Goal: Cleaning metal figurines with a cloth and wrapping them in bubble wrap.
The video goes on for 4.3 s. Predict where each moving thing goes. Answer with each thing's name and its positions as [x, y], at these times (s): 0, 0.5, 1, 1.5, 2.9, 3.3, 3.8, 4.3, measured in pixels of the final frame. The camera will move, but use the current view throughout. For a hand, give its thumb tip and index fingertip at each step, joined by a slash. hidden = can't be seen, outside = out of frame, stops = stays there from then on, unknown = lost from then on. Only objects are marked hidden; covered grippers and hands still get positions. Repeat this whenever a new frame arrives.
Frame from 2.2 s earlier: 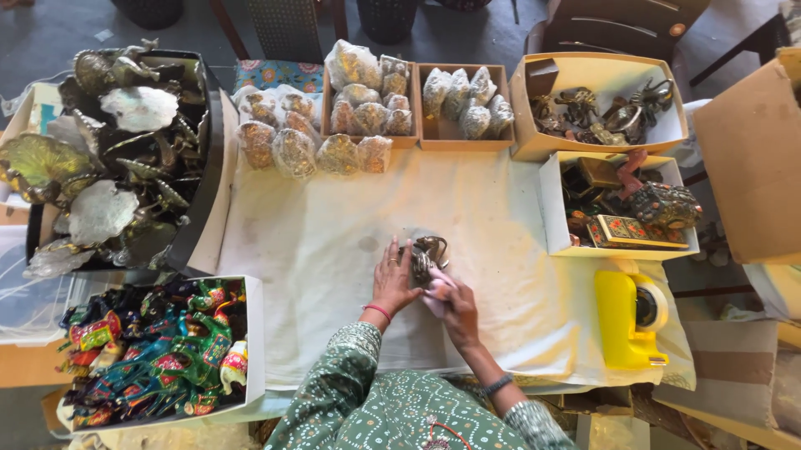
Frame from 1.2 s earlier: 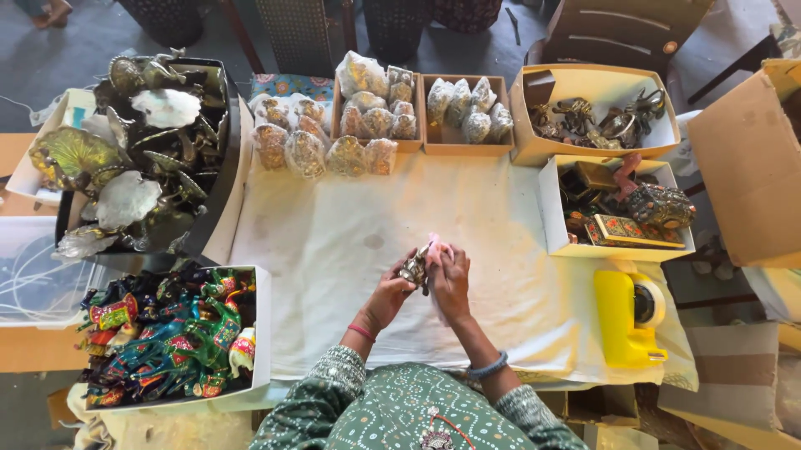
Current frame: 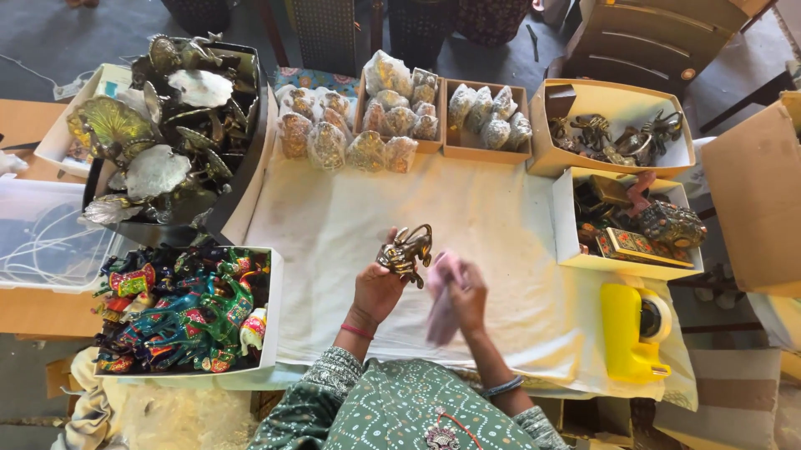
metal animal figurine: [403, 255] [409, 256] [420, 263] [412, 257] [399, 263] [410, 280] [420, 282] [408, 280]
pink cloth: [442, 295] [423, 295] [441, 267] [424, 274] [414, 307] [431, 265] [446, 326] [440, 287]
left hand: [384, 270]/[396, 229] [397, 274]/[408, 234] [406, 284]/[420, 241] [387, 247]/[421, 237] [382, 246]/[403, 244] [397, 253]/[412, 261] [405, 256]/[416, 269] [395, 260]/[415, 265]
right hand: [449, 276]/[448, 267] [423, 276]/[418, 256] [442, 260]/[437, 245] [426, 271]/[423, 252] [421, 289]/[420, 279] [422, 265]/[431, 237] [446, 256]/[442, 252] [441, 277]/[443, 259]

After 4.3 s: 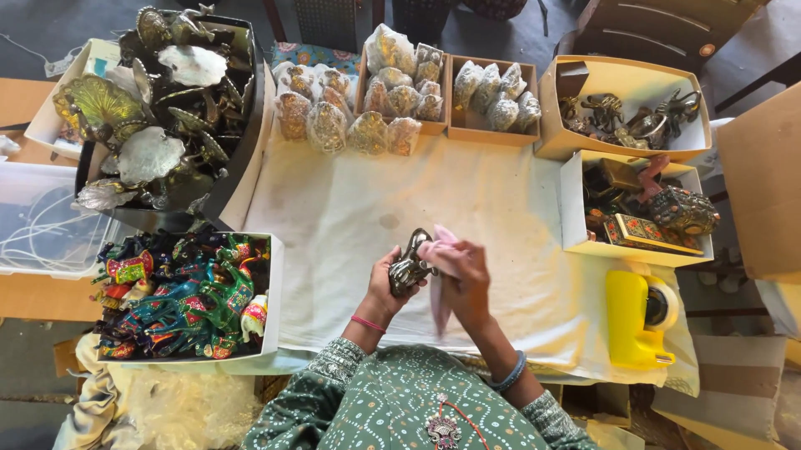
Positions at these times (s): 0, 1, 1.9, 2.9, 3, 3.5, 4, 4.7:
metal animal figurine: [411, 266] [410, 268] [408, 255] [403, 254] [401, 252] [423, 247] [422, 272] [408, 266]
pink cloth: [443, 275] [437, 294] [435, 265] [425, 268] [420, 273] [449, 252] [441, 271] [416, 240]
left hand: [397, 246]/[418, 251] [403, 256]/[418, 261] [388, 251]/[407, 249] [386, 250]/[400, 247] [387, 252]/[399, 249] [410, 252]/[417, 255] [419, 255]/[430, 261] [400, 258]/[411, 260]
right hand: [444, 265]/[447, 247] [449, 268]/[439, 257] [439, 273]/[435, 260] [421, 267]/[419, 254] [425, 272]/[423, 263] [423, 265]/[436, 246] [437, 270]/[443, 254] [415, 247]/[411, 229]

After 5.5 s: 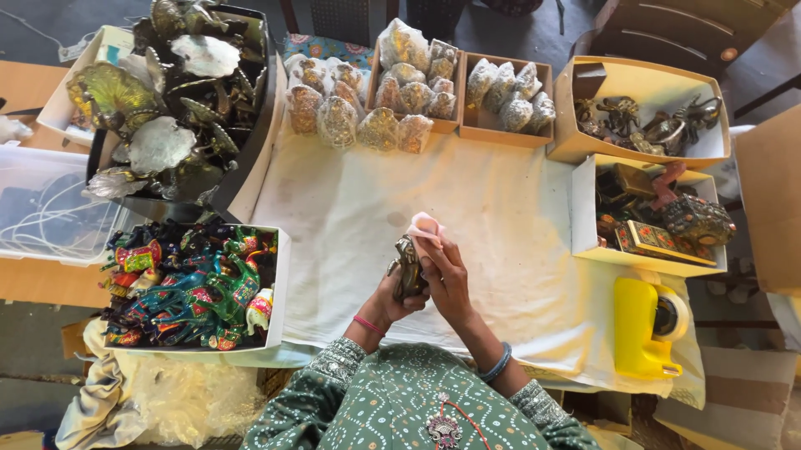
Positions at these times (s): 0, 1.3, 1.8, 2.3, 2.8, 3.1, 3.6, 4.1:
metal animal figurine: [408, 267] [403, 257] [409, 248] [434, 265] [422, 257] stops
pink cloth: [425, 233] [418, 247] [432, 246] [456, 256] [450, 246] [449, 256] [457, 253] [461, 245]
left hand: [401, 256]/[424, 270] [398, 252]/[415, 259] [404, 255]/[420, 255] [430, 271]/[417, 238] [437, 265]/[416, 246] [432, 266]/[414, 243] [434, 269]/[413, 252] [438, 269]/[414, 255]
right hand: [425, 259]/[420, 236] [413, 270]/[409, 248] [422, 258]/[427, 246] [455, 266]/[453, 260] [441, 260]/[442, 238] [437, 271]/[444, 245] [456, 268]/[444, 248] [446, 272]/[439, 250]

